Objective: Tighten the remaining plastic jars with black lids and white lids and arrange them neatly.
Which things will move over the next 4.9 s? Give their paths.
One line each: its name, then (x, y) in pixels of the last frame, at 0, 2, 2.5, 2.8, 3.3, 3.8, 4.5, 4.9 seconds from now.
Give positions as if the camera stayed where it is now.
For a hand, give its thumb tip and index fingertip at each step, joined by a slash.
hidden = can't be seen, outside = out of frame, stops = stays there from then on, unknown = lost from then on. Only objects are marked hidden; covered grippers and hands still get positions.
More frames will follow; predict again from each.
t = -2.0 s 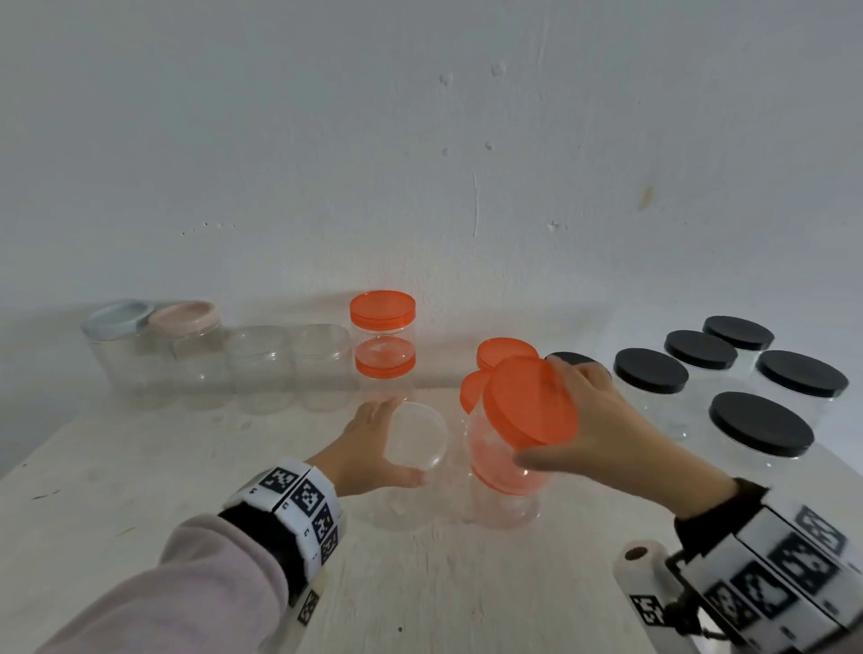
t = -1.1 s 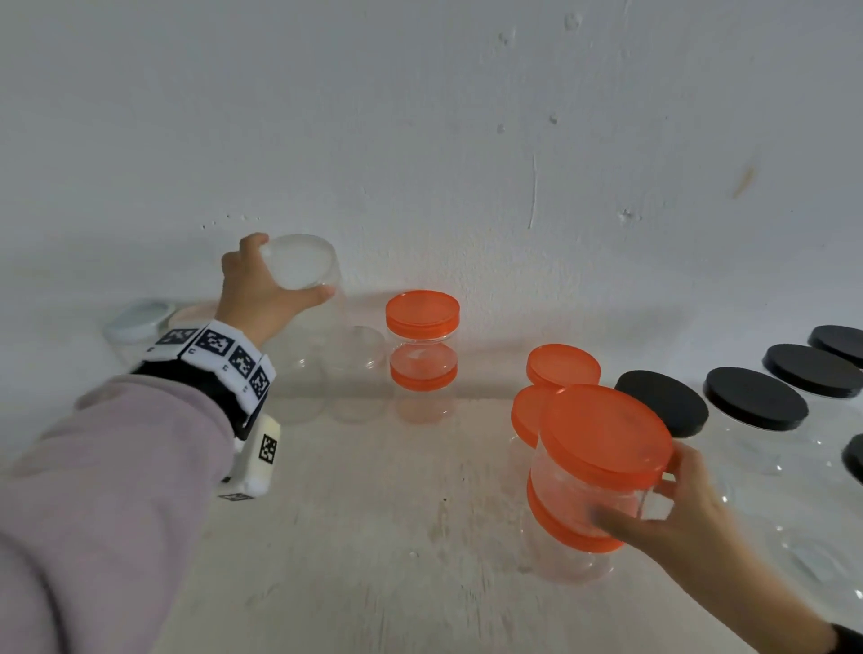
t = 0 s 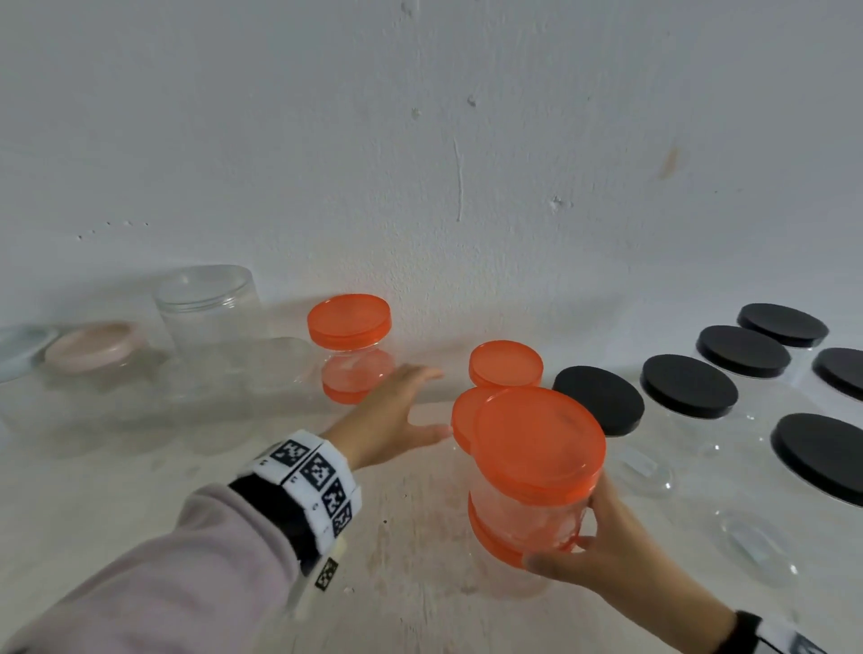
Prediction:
orange-lidded jar: (534, 475) hidden hidden hidden (673, 478) (613, 450) (526, 356) (518, 337)
orange-lidded jar: (519, 560) hidden hidden hidden (652, 558) (601, 528) (520, 418) (512, 394)
orange-lidded jar: (503, 373) (503, 373) (503, 373) (503, 373) (503, 373) (500, 333) (444, 344) (440, 340)
orange-lidded jar: (467, 432) (467, 432) (467, 432) (467, 432) (467, 432) (489, 391) (440, 399) (438, 394)
black-lidded jar: (599, 418) (604, 434) (615, 363) (597, 358) (590, 355) stops
left hand: (454, 427)/(446, 367) (608, 438)/(619, 371) (634, 357)/(605, 309) (623, 361)/(605, 312) (527, 392)/(446, 339) (529, 384)/(458, 345) (479, 396)/(406, 360) (471, 387)/(392, 363)

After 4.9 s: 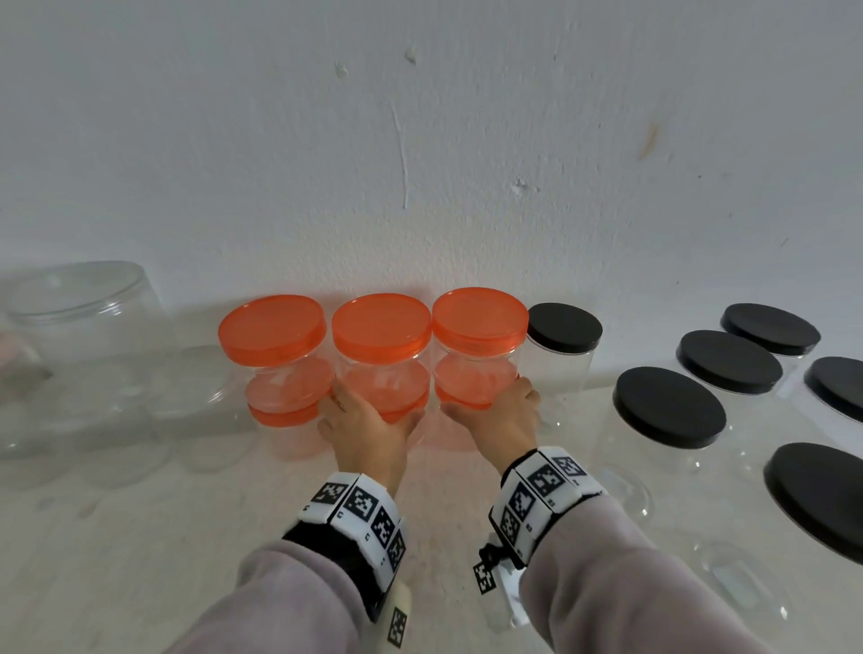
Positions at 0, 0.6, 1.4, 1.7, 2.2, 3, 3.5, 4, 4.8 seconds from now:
orange-lidded jar: (473, 407) (466, 391) (477, 391) stops
orange-lidded jar: (387, 410) (382, 397) (387, 390) stops
black-lidded jar: (649, 448) (649, 448) (649, 448) (649, 448) (643, 441) (471, 439) (455, 445) stops
black-lidded jar: (789, 537) (789, 537) (789, 537) (789, 537) (784, 540) (687, 481) (608, 411) (590, 391) (602, 347)
left hand: (422, 404)/(330, 377) (406, 386)/(330, 374) (449, 403)/(426, 392) (644, 440)/(592, 365) (687, 443)/(615, 364) (500, 438)/(453, 355) (477, 444)/(446, 373) (478, 443)/(447, 370) (478, 445)/(443, 366)
right hand: (440, 403)/(511, 381) (439, 378)/(500, 361) (597, 402)/(625, 344) (780, 489)/(823, 424) (762, 530)/(815, 447) (683, 490)/(716, 400) (585, 399)/(645, 343) (569, 378)/(625, 326) (583, 331)/(634, 304)

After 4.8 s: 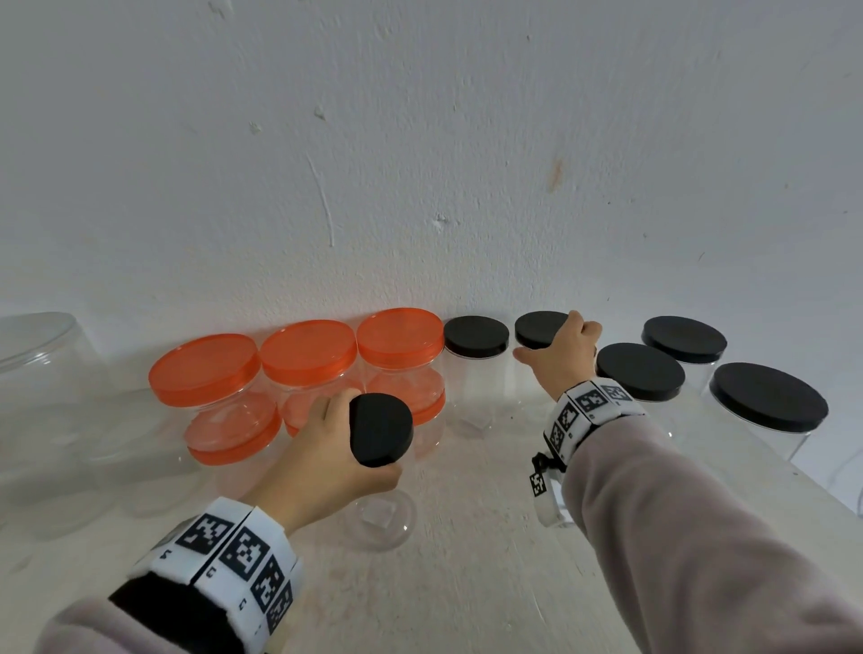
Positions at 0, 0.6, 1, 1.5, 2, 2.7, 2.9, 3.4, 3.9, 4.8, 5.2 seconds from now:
black-lidded jar: (635, 390) (635, 390) (635, 390) (623, 415) (594, 377) (586, 355) (585, 352) (587, 350) (614, 346) stops
black-lidded jar: (680, 363) (680, 363) (680, 363) (680, 363) (680, 363) (680, 363) (680, 363) (680, 363) (664, 344) (637, 385) (658, 357)
left hand: (403, 471)/(372, 394) (404, 470)/(375, 398) (403, 472)/(374, 399) (402, 470)/(370, 398) (402, 472)/(373, 400) (403, 475)/(377, 398) (403, 475)/(375, 398) (403, 472)/(377, 397) (402, 473)/(377, 396) (400, 470)/(377, 404) (420, 463)/(389, 396)
right hand: (518, 351)/(564, 322) (516, 360)/(554, 315) (550, 333)/(576, 288) (596, 387)/(643, 351) (572, 356)/(622, 337) (576, 355)/(615, 318) (572, 352)/(613, 318) (580, 352)/(610, 312) (635, 312)/(651, 294) (618, 366)/(666, 338) (674, 388)/(725, 357)

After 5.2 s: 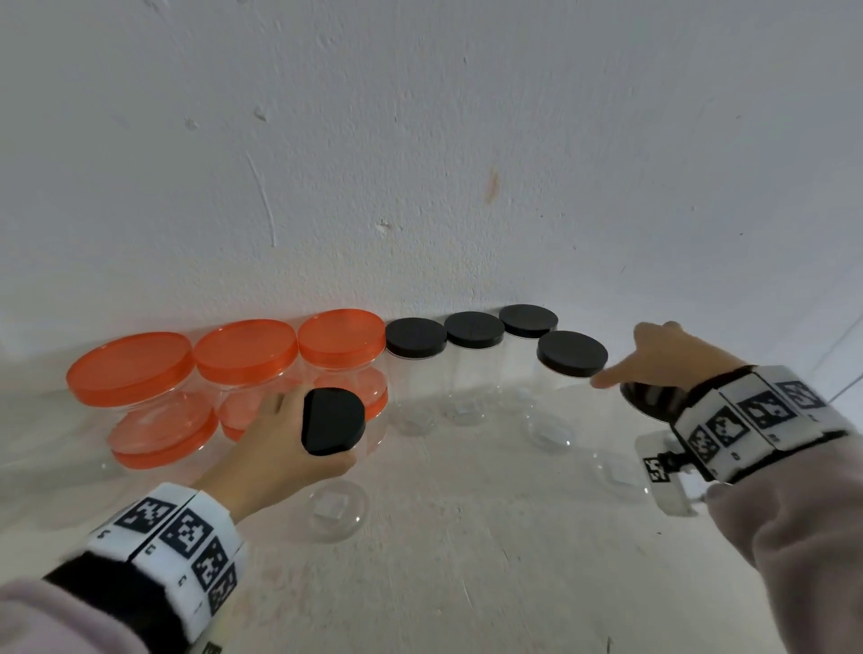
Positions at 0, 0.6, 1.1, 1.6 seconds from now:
black-lidded jar: (333, 463) (432, 423) (443, 413) (447, 412)
black-lidded jar: (639, 434) (532, 417) (500, 400) (502, 400)
left hand: (356, 459)/(329, 395) (469, 410)/(415, 359) (476, 397)/(423, 358) (474, 401)/(411, 346)
right hand: (591, 385)/(635, 357) (519, 416)/(538, 365) (490, 391)/(504, 361) (514, 348)/(531, 315)

